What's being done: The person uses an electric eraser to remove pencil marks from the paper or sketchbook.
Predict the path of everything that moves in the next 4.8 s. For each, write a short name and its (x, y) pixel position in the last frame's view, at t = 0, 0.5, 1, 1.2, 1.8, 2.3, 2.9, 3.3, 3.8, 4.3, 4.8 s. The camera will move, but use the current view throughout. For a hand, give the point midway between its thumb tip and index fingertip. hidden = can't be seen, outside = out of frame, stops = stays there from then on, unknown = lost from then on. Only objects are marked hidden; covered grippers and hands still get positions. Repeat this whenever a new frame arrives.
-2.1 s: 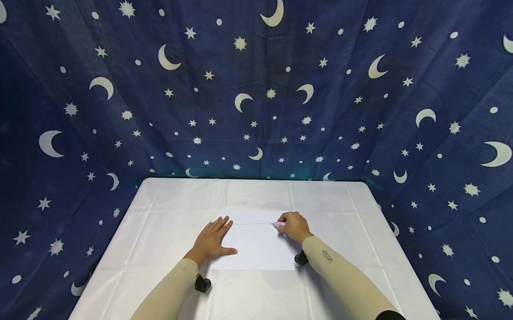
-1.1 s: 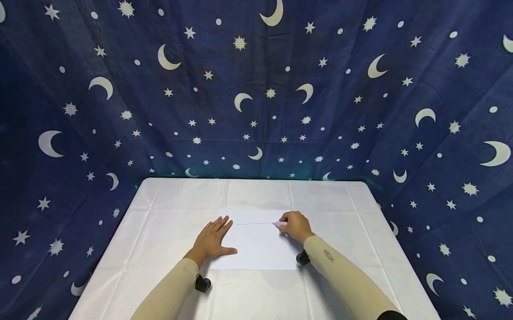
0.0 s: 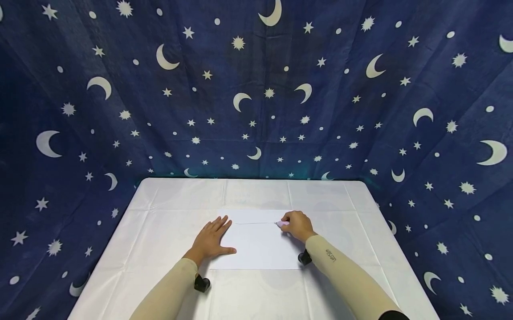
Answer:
light purple electric eraser: (283, 223) (281, 223) (286, 224) (283, 223) (276, 223) stops
right hand: (283, 227) (281, 227) (286, 227) (283, 227) (277, 227) stops

